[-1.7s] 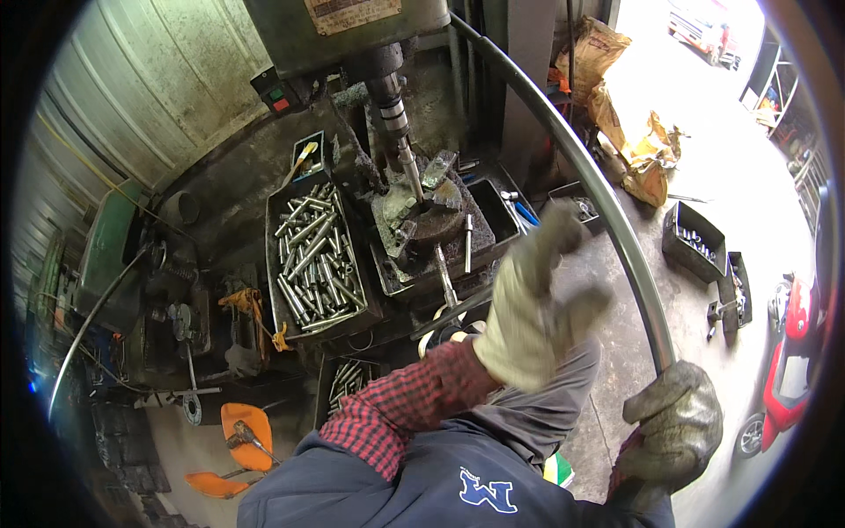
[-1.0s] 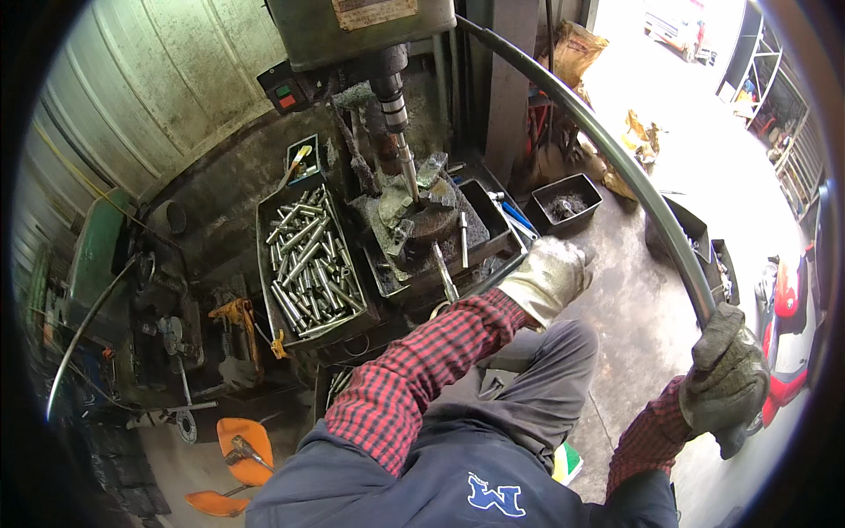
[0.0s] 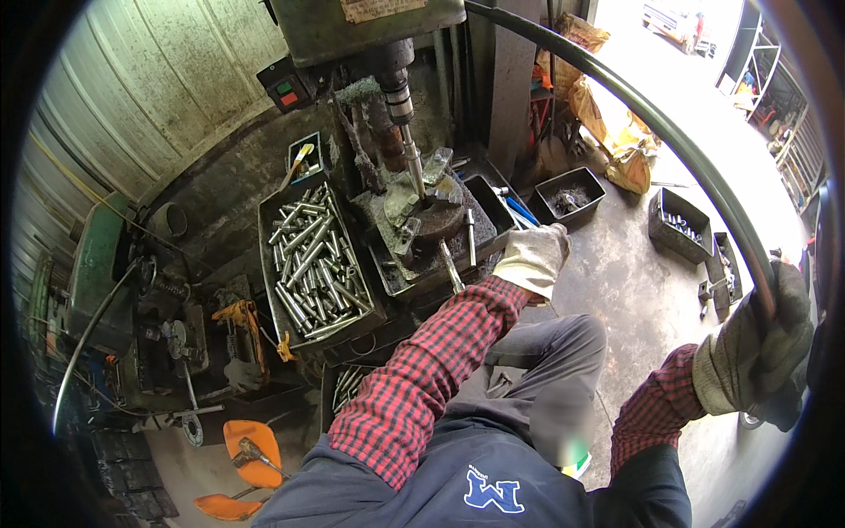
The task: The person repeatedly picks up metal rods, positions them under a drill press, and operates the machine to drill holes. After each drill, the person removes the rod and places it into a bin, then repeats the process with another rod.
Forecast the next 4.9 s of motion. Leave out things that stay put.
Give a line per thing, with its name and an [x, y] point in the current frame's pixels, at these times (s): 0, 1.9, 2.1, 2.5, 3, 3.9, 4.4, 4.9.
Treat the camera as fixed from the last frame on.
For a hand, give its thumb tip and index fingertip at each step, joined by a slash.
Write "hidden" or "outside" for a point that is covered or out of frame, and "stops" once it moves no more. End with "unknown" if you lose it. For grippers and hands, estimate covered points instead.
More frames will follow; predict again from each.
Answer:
long drill press feed lever: [656, 121] hidden [743, 82] [578, 177] [745, 90] stops
chuck key with long pipe handle: hidden hidden [484, 266] [464, 306] [468, 302] [476, 294] [470, 306] [479, 296]
yellow air blow gun: [284, 347] [284, 347] [284, 347] [284, 347] [284, 347] [284, 347] [270, 337] [384, 370]
left hand: [554, 246]/[551, 243] [563, 242]/[555, 240] [482, 244]/[487, 253] [352, 289]/[373, 292] [552, 236]/[539, 246] [490, 296]/[472, 263] [286, 338]/[273, 338] [374, 348]/[371, 341]

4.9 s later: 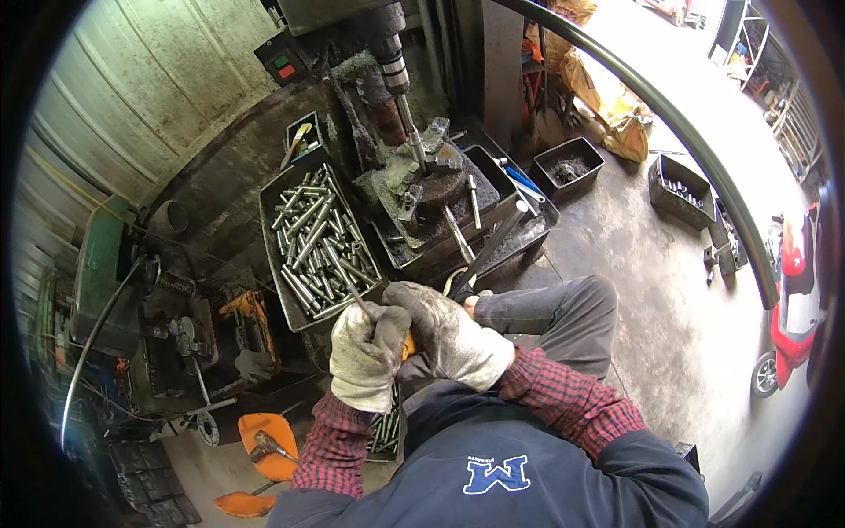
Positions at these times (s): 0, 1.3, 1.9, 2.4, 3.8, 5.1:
yellow air blow gun: [396, 337] [430, 190] [426, 181] [424, 177] [416, 200] [434, 215]
left hand: [385, 313]/[382, 307] [452, 301]/[452, 299] [452, 294]/[451, 292] [453, 290]/[451, 288] [465, 298]/[461, 291] [480, 313]/[477, 302]
right hand: [400, 370]/[393, 286] [409, 200]/[417, 213] [408, 188]/[412, 210] [404, 188]/[411, 197] [407, 203]/[419, 232] [429, 210]/[434, 236]

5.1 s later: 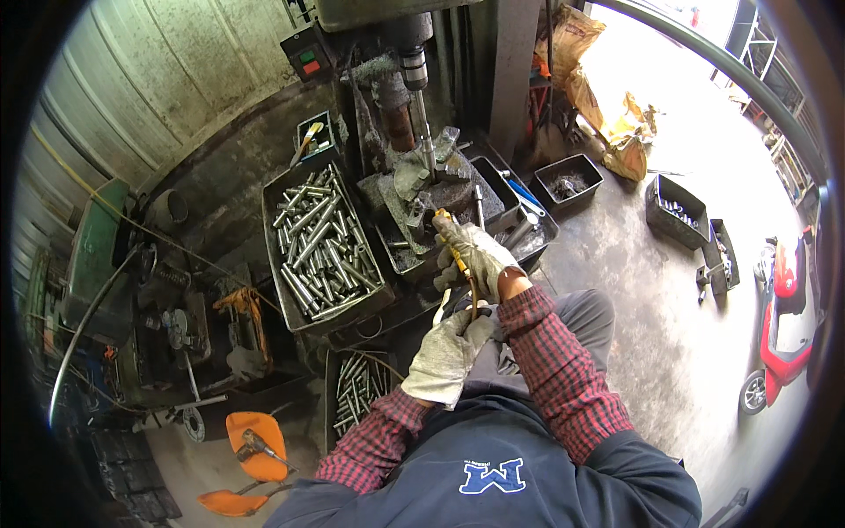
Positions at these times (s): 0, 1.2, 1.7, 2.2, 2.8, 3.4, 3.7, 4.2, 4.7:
chuck key with long pipe handle: [515, 238] [515, 238] [515, 238] [515, 238] [515, 238] [515, 238] [515, 238] [473, 280] [472, 278]
yellow air blow gun: [442, 222] [367, 257] [288, 311] [285, 314] [270, 351] [297, 329] stops
left hand: [484, 320]/[480, 310] [397, 302]/[397, 290] [307, 338]/[302, 343] [292, 340]/[285, 338] [309, 349]/[305, 352] [334, 356]/[334, 356] [359, 399]/[353, 395] [348, 300]/[333, 290] [433, 162]/[432, 161]
right hand: [440, 217]/[441, 243] [409, 298]/[425, 230] [514, 304]/[520, 270] [554, 286]/[554, 266] [563, 286]/[562, 268] [577, 269]/[565, 254] [504, 224]/[489, 211] [485, 282]/[490, 268] [488, 276]/[488, 268]

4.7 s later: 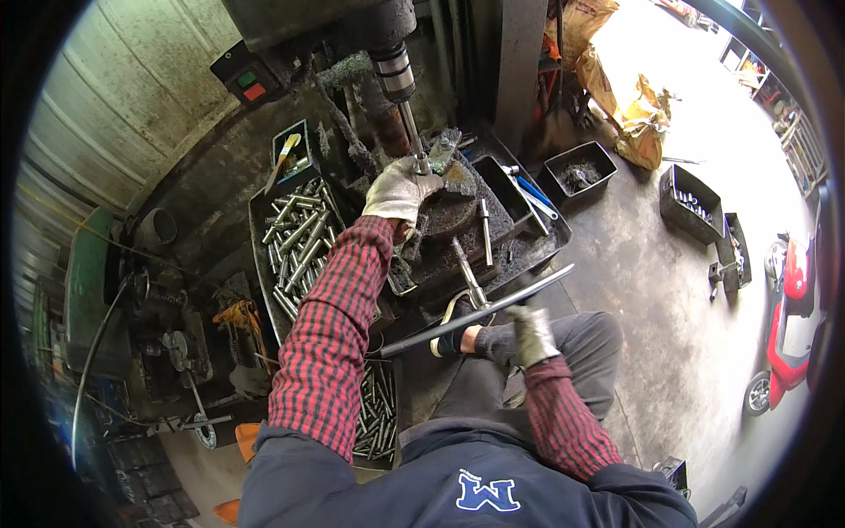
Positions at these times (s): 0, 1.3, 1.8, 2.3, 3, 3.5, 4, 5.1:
chuck key with long pipe handle: [475, 314] [481, 306] [470, 312] [470, 312] [470, 312] [470, 312] [462, 322] [540, 275]
steel rod: [421, 164] [306, 383] hidden hidden hidden hidden hidden hidden
steel rod: hidden hidden hidden hidden [310, 267] [401, 160] [411, 172] [416, 168]
left hand: [431, 172]/[431, 168] [313, 382]/[302, 373] [359, 341]/[340, 324] [350, 291]/[347, 289] [329, 263]/[345, 275] [411, 160]/[406, 151] [402, 160]/[402, 157] [408, 157]/[413, 156]
right hand: [494, 304]/[495, 290] [492, 328]/[503, 317] [537, 312]/[534, 296] [594, 336]/[589, 323] [537, 348]/[534, 331] [553, 348]/[551, 335] [492, 325]/[496, 300] [487, 346]/[475, 294]

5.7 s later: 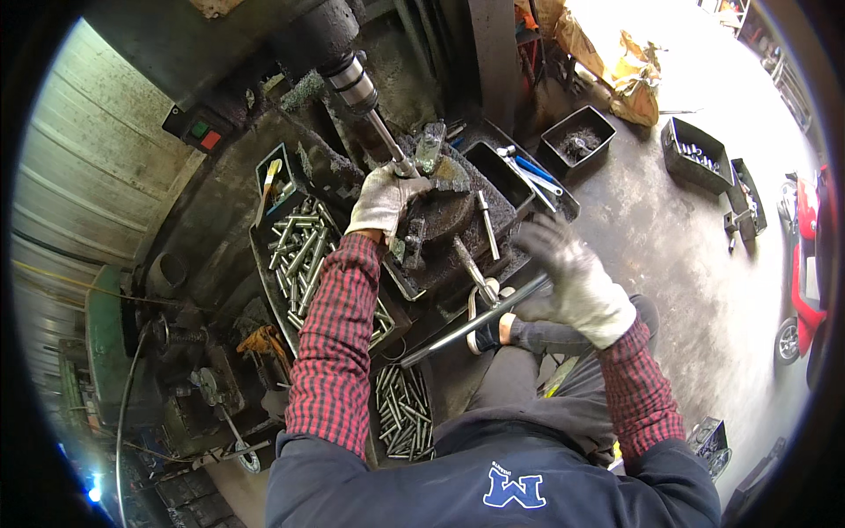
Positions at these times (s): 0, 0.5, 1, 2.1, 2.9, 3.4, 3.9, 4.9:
chuck key with long pipe handle: [478, 321] [488, 328] [505, 306] [493, 314] stops
left hand: [411, 169]/[411, 165] [412, 162]/[412, 162] [479, 324]/[466, 307] [277, 210]/[254, 198] [285, 214]/[279, 182] [299, 231]/[284, 222] [275, 212]/[257, 199] [263, 214]/[260, 212]
right hand: [526, 319]/[526, 244] [606, 291]/[521, 251] [515, 241]/[524, 236] [539, 234]/[560, 231] [538, 235]/[555, 232] stops

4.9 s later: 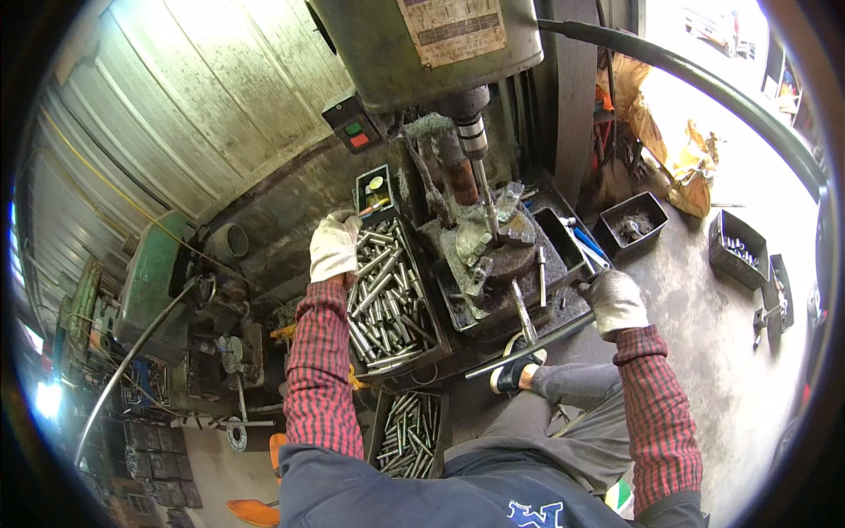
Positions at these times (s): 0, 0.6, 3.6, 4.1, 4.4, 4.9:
long drill press feed lever: [720, 90] [720, 90] hidden [737, 209] [732, 224] [713, 225]
small yellow-handled brush: [368, 210] [466, 216] [370, 200] stops
left hand: [355, 217]/[351, 215] [439, 235]/[436, 225] [629, 272]/[626, 267] stops

